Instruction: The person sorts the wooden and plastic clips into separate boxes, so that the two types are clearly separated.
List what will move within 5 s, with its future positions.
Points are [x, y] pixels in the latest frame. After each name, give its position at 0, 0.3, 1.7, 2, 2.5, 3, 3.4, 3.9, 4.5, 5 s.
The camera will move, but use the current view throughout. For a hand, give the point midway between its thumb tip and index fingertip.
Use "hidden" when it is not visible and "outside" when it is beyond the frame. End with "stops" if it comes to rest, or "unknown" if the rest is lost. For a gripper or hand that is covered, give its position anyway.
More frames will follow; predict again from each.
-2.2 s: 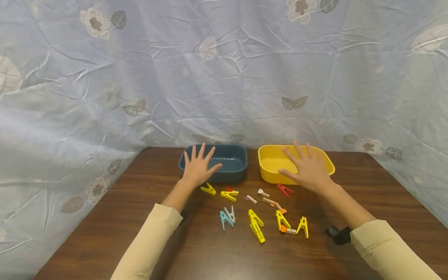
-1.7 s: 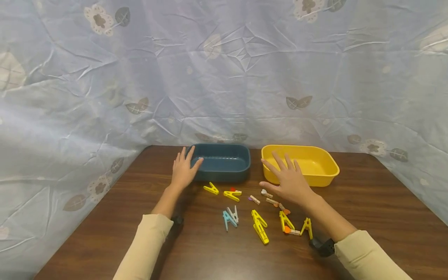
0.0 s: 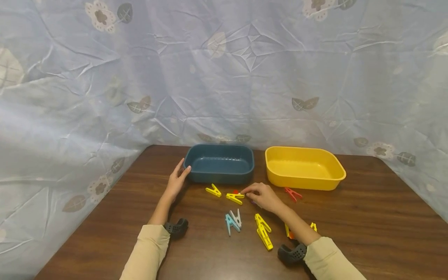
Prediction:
wooden clip with red decoration: [239, 193] [239, 193] [244, 191] [244, 189] [245, 186] [245, 177] [242, 168] [238, 163] [237, 164] [237, 168]
right hand: [243, 193] [244, 193] [247, 192] [247, 190] [247, 187] [248, 178] [245, 170] [240, 165] stops

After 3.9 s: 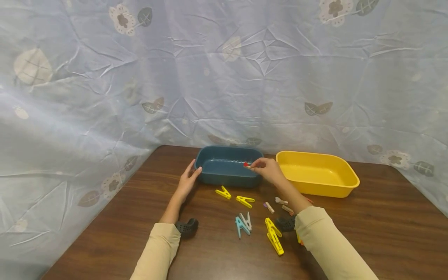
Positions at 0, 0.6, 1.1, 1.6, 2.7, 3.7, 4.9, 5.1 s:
wooden clip with red decoration: [249, 166] [248, 167] [247, 171] [247, 175] stops
wooden clip with white decoration: [281, 201] [281, 201] [281, 201] [281, 201] [281, 201] [280, 200] [271, 183] [272, 179]
right hand: [251, 168] [250, 169] [250, 169] [251, 167] [282, 200] [282, 200] [273, 184] [274, 180]

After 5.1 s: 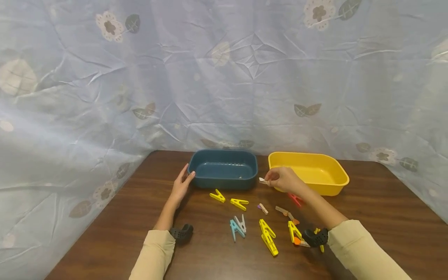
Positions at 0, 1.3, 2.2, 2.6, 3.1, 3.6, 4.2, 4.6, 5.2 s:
wooden clip with white decoration: [265, 181] [243, 172] [242, 172] [242, 172] [242, 172] hidden hidden hidden hidden
right hand: [267, 182] [243, 172] [242, 172] [242, 172] [242, 171] [244, 168] [258, 188] [262, 204] [262, 209]

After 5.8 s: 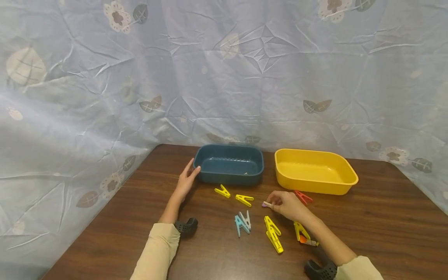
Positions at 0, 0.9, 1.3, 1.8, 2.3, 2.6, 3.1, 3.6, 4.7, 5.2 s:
wooden clip with purple decoration: [268, 205] [266, 191] [264, 184] [262, 178] [256, 174] [252, 170] [248, 166] [248, 164] [248, 165] hidden
right hand: [269, 204] [265, 191] [263, 184] [262, 178] [255, 174] [251, 170] [247, 165] stops

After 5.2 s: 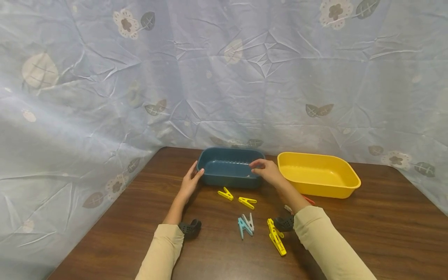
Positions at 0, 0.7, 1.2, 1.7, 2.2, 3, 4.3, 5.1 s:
wooden clip with tan-orange decoration: [288, 208] [288, 208] [288, 208] [288, 208] [290, 209] [290, 209] [286, 197] [270, 183]
right hand: [250, 168] [261, 168] [288, 196] [288, 208] [289, 209] [290, 209] [285, 197] [269, 182]

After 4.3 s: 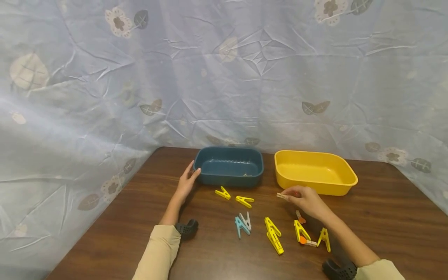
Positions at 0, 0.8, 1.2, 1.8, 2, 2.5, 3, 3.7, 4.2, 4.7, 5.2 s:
wooden clip with tan-orange decoration: [283, 196] [266, 182] [261, 174] [251, 166] [247, 165] [247, 167] [246, 168] [246, 169] [246, 168] [246, 168] hidden
right hand: [282, 195] [266, 181] [260, 174] [250, 166] [247, 165] stops

